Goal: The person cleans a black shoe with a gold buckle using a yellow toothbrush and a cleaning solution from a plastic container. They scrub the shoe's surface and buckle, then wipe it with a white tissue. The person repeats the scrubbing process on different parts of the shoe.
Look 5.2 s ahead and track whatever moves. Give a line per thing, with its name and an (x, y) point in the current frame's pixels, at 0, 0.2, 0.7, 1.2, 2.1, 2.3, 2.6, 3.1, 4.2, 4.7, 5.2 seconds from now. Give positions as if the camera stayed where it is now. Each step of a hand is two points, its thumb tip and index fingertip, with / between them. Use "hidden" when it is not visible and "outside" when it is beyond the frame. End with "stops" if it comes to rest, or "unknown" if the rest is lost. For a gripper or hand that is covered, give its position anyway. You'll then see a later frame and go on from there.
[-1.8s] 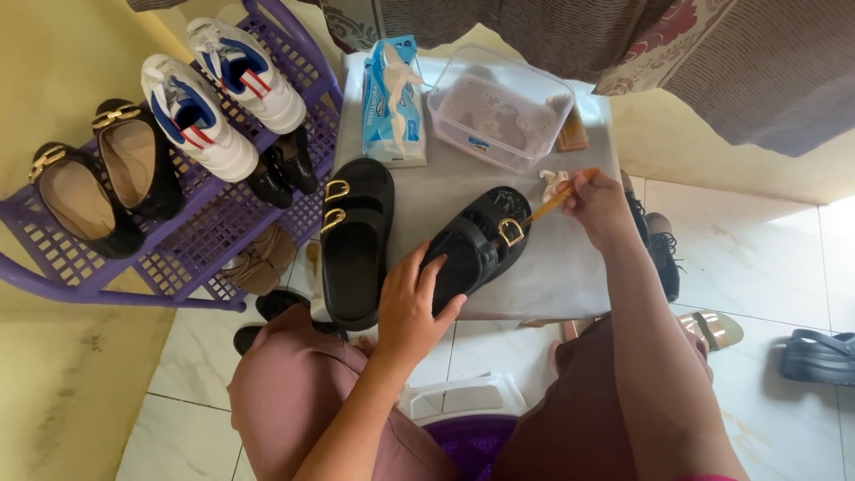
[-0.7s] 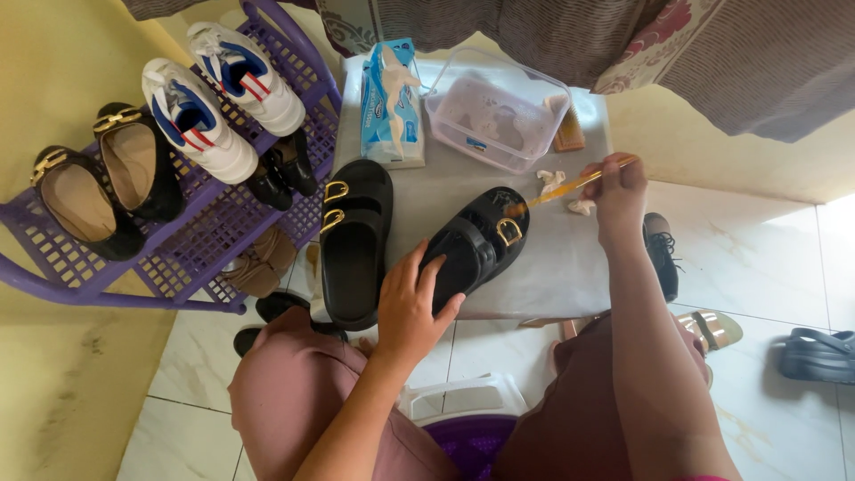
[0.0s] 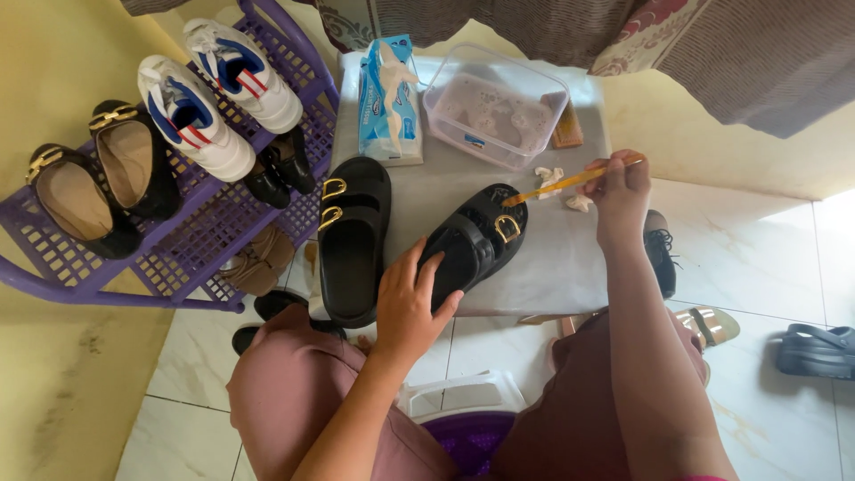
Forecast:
yellow toothbrush: (572, 180) (572, 181) (556, 182) (566, 186) (556, 177) (569, 176) (571, 194) (576, 193) (565, 181) (556, 180) (555, 190)
right hand: (620, 161)/(613, 157) (619, 161)/(611, 157) (596, 166)/(593, 161) (603, 168)/(607, 160) (595, 164)/(601, 161) (611, 162)/(618, 159) (609, 168)/(612, 163) (614, 166)/(614, 161) (606, 163)/(608, 159) (591, 163)/(596, 161) (583, 171)/(584, 168)

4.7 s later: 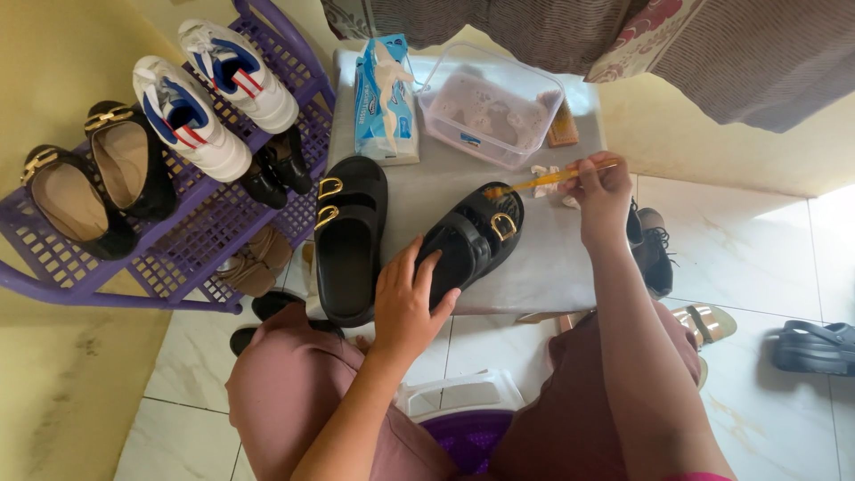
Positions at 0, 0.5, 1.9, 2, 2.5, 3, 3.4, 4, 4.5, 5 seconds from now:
yellow toothbrush: (552, 178) (550, 188) (557, 181) (560, 187) (563, 180) (550, 183) (547, 179) (551, 178) (568, 182) (566, 189)
right hand: (586, 161)/(591, 158) (578, 169)/(579, 166) (597, 165)/(601, 161) (589, 170)/(591, 168) (604, 164)/(606, 159) (580, 170)/(582, 166) (584, 168)/(587, 166) (589, 170)/(597, 164) (617, 165)/(624, 160) (615, 166)/(617, 161)

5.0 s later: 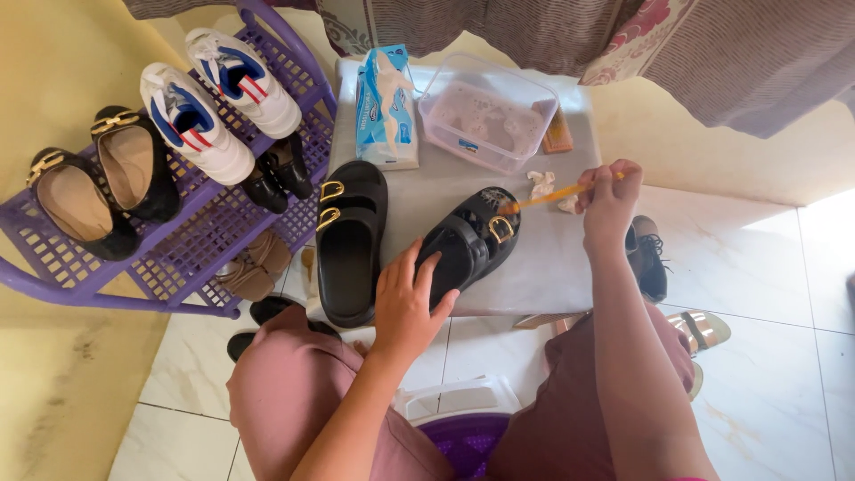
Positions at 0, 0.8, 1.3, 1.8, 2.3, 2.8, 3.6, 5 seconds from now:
yellow toothbrush: (561, 194) (560, 202) (551, 254) (543, 243) (564, 234) (547, 215) (544, 230) (547, 239)
left hand: (456, 289)/(438, 255) (461, 290)/(429, 250) (461, 289)/(428, 252) (463, 290)/(418, 238) (460, 293)/(416, 240) (463, 292)/(417, 240) (469, 329)/(483, 307) (490, 345)/(500, 317)
right hand: (608, 171)/(610, 166) (600, 181)/(607, 179) (578, 265)/(584, 265) (560, 258)/(558, 248) (609, 243)/(595, 237) (595, 221)/(587, 219) (592, 235)/(576, 233) (594, 249)/(578, 243)

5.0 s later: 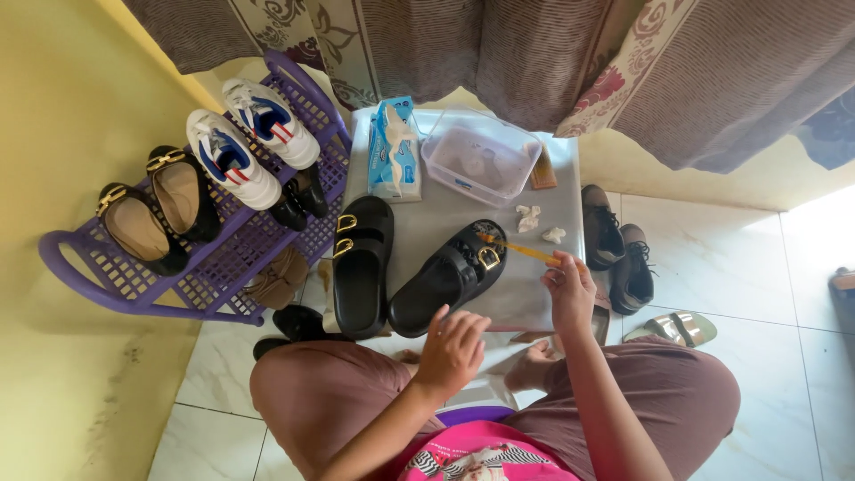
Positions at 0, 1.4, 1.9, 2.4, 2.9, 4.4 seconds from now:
yellow toothbrush: (530, 253) (546, 245) (533, 242) (530, 256) stops
black sandal with gold buckle: (448, 278) (455, 273) (456, 274) (458, 272) (460, 274) (467, 276)
left hand: (482, 342)/(489, 318) (462, 308)/(426, 256) stops
right hand: (569, 260)/(556, 255) (586, 237)/(572, 240) (571, 242)/(558, 241) (559, 259)/(540, 265) stops

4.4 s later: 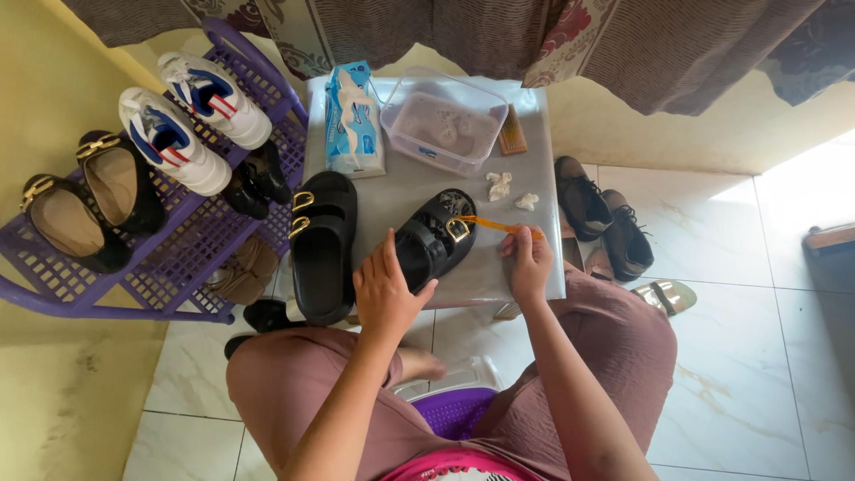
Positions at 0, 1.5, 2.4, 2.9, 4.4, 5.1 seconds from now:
yellow toothbrush: (502, 227) (499, 230) (498, 213) (487, 215) (517, 209) (498, 207)
right hand: (530, 227)/(514, 231) (524, 231)/(509, 228) (533, 212)/(522, 209) (516, 203)/(508, 205) (561, 198)/(547, 197) (531, 201)/(520, 204)

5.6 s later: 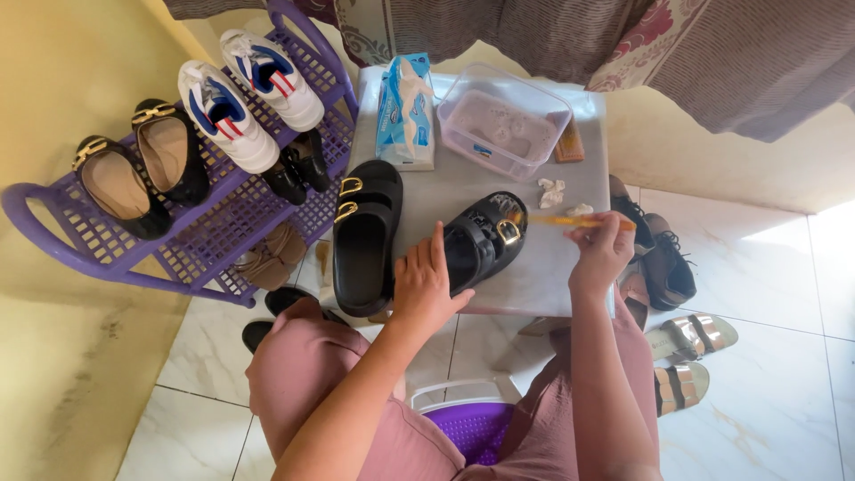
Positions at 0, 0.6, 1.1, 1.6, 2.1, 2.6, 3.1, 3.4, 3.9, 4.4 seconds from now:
yellow toothbrush: (572, 220) (570, 230) (580, 223) (570, 224) (550, 227) (568, 233) (559, 214) (554, 217) (566, 231) (561, 230)
right hand: (616, 217)/(602, 217) (614, 221)/(599, 222) (629, 222)/(614, 221) (614, 215)/(599, 216) (587, 215)/(574, 219) (610, 224)/(597, 226) (608, 219)/(595, 215) (591, 218)/(577, 218) (604, 225)/(598, 219) (596, 226)/(601, 220)

